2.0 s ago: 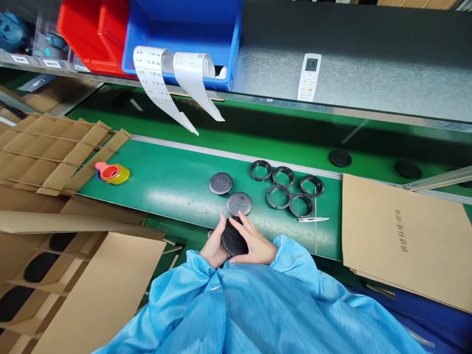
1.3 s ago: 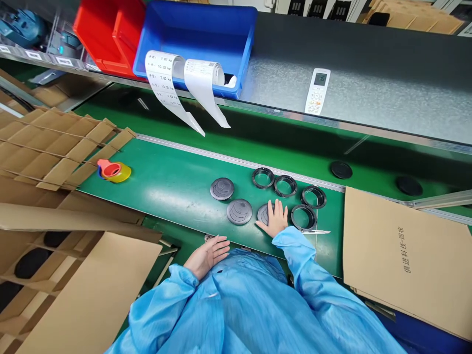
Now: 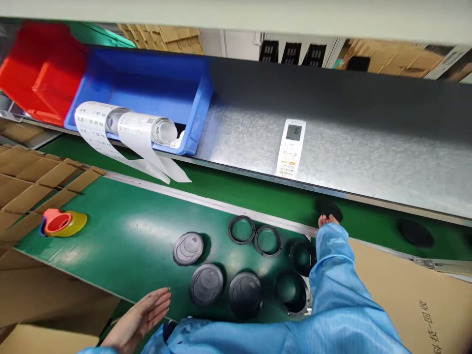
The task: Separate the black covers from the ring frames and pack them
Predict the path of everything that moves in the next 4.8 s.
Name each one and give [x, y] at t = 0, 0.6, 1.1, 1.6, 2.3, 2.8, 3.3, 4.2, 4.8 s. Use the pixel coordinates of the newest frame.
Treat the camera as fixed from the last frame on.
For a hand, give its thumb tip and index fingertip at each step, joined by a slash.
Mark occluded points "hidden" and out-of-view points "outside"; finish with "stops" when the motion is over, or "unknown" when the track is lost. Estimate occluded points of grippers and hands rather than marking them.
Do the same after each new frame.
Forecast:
black round vent cover: [206, 283] [206, 283] [206, 283] [206, 283] [206, 283] [206, 283] [206, 283] outside outside
black round vent cover: [329, 211] [197, 287] [188, 321] [184, 325] [178, 312] [239, 232] [244, 231] [174, 249] outside
black ring frame: [242, 229] [242, 229] [242, 229] [242, 229] [242, 229] [242, 229] [242, 229] [160, 265] outside
left hand: [160, 299]/[164, 293] [174, 286]/[194, 266] [146, 323]/[182, 300] [144, 322]/[182, 313] [144, 303]/[181, 286] [175, 283]/[194, 277] [188, 303]/[189, 299] outside outside
right hand: [329, 205]/[325, 208] [181, 338]/[180, 333] [175, 347]/[168, 334] outside/[172, 337] outside/[165, 322] [221, 255]/[232, 225] [223, 237]/[232, 219] [149, 280]/[155, 236] outside

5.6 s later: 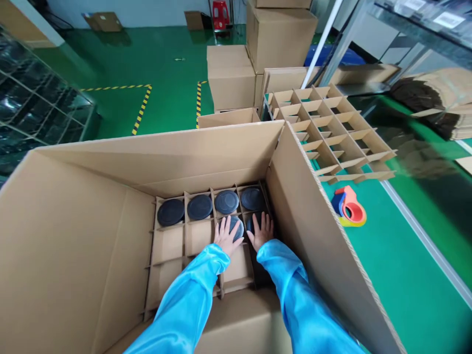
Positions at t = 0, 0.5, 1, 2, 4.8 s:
black round vent cover: outside outside outside [191, 260] hidden
black round vent cover: outside outside outside [163, 253] hidden
black ring frame: hidden hidden outside [188, 267] hidden
left hand: [239, 239]/[238, 223] [292, 298]/[283, 282] outside [174, 268]/[167, 238] unknown
right hand: [248, 232]/[254, 216] outside outside [199, 274]/[191, 235] unknown

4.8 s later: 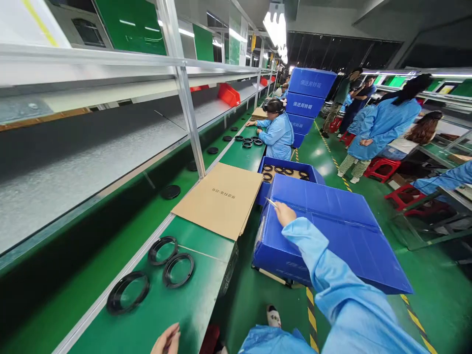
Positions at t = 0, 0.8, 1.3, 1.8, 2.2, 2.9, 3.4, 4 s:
silver utility knife: [272, 203] [318, 205] [342, 211] [331, 208] [379, 218] [389, 226] [404, 249] [305, 197]
right hand: [275, 210]/[271, 205] [322, 208]/[319, 210] [348, 212]/[340, 215] [336, 211]/[333, 212] [380, 221]/[380, 220] [395, 232]/[382, 229] [408, 255]/[391, 249] [310, 194]/[302, 198]

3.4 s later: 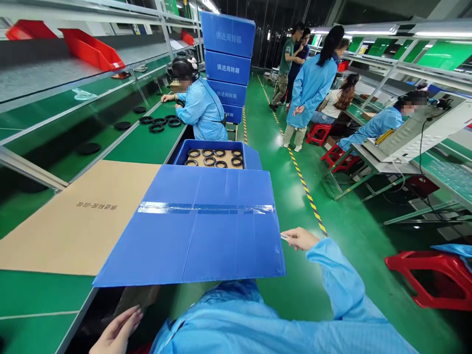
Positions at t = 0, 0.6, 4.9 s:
silver utility knife: [285, 236] [153, 211] [6, 316]
blue corrugated plastic box: [201, 221] [201, 221] [172, 268]
left hand: [134, 320]/[133, 312] [111, 267]/[116, 255] outside/[49, 314]
right hand: [290, 240]/[281, 235] [176, 201]/[172, 206] [311, 321]/[301, 300]

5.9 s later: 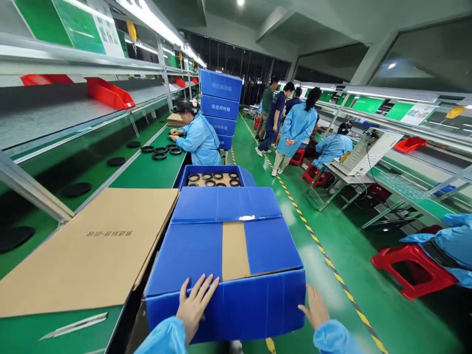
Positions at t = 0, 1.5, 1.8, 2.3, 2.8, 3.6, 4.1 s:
blue corrugated plastic box: [227, 251] [238, 251] [242, 238] [236, 241] [230, 257] [216, 242] [216, 232]
left hand: [199, 311]/[220, 280] [220, 260]/[217, 265] [211, 249]/[203, 257] [156, 235]/[136, 245] [150, 234]/[158, 235] [176, 227]/[186, 225] [162, 218]/[172, 203]

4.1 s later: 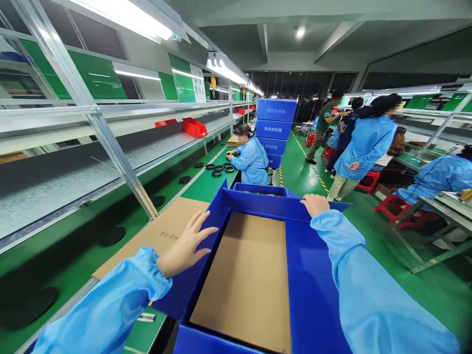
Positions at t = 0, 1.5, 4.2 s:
blue corrugated plastic box: [254, 275] [260, 282] [269, 291]
plain brown cardboard sheet: [251, 275] [251, 275] [271, 277]
left hand: [206, 245]/[217, 231] [202, 243]/[207, 228] [221, 298]/[214, 282]
right hand: [302, 201]/[306, 203] [290, 255]/[287, 253] [432, 309]/[413, 290]

